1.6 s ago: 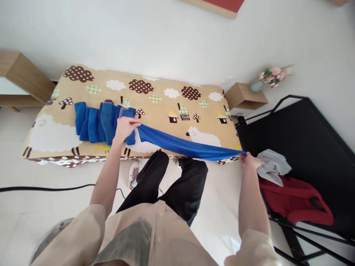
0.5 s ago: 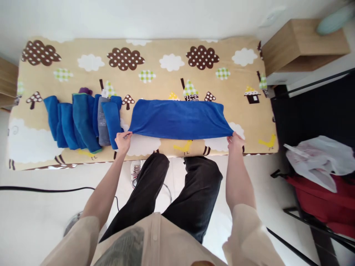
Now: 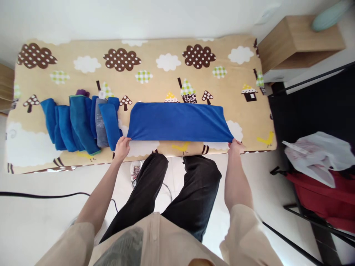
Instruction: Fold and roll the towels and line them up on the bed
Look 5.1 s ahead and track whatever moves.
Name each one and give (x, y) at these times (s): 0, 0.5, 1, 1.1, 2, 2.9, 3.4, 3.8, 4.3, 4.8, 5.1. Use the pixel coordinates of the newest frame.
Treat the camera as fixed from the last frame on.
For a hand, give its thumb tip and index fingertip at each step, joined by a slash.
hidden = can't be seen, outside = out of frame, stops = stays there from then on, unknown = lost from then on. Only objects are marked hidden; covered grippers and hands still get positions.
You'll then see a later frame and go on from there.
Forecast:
blue towel: (179, 122) (177, 129) (174, 129) (174, 129) (172, 129) (172, 130) (175, 129) (176, 130) (178, 128) stops
left hand: (128, 141)/(132, 140) (135, 151)/(134, 153) (152, 142)/(151, 145) (152, 143)/(151, 145) (152, 143)/(151, 145) (152, 142)/(151, 145) (152, 144)/(152, 146) (151, 144)/(151, 146) (151, 142)/(151, 145) (157, 127)/(159, 119) (144, 121)/(145, 114)
right hand: (234, 140)/(233, 139) (228, 146)/(230, 144) (188, 135)/(188, 127) (190, 135)/(190, 127) (179, 125)/(183, 117) (207, 111)/(218, 110) (193, 126)/(199, 118) (184, 134)/(186, 126) stops

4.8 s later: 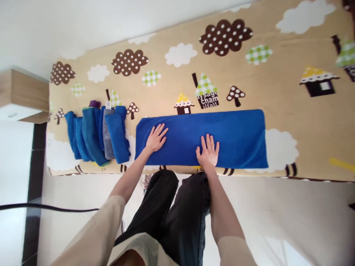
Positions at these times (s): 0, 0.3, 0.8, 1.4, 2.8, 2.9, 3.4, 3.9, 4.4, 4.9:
left hand: (165, 137)/(168, 128) (151, 131)/(153, 121) (141, 122)/(143, 118) (153, 129)/(152, 119) (147, 154)/(143, 144) (147, 154)/(143, 144) (148, 160)/(145, 151) (166, 212)/(171, 196) (168, 213)/(173, 198) (169, 213)/(174, 198)
right hand: (199, 148)/(202, 136) (199, 149)/(202, 136) (199, 149)/(202, 136) (200, 149)/(202, 137) (232, 154)/(240, 144) (249, 154)/(260, 146) (243, 187)/(254, 186) (187, 229)/(206, 219) (196, 236)/(218, 228) (197, 235)/(219, 226)

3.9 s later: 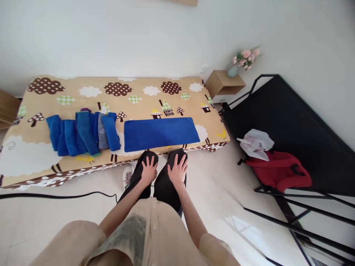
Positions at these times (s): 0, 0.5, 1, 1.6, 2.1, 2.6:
right hand: (170, 165)/(177, 155) (175, 166)/(183, 157) (175, 165)/(183, 156) (176, 165)/(184, 156) (175, 166)/(182, 156) (161, 158)/(160, 156)

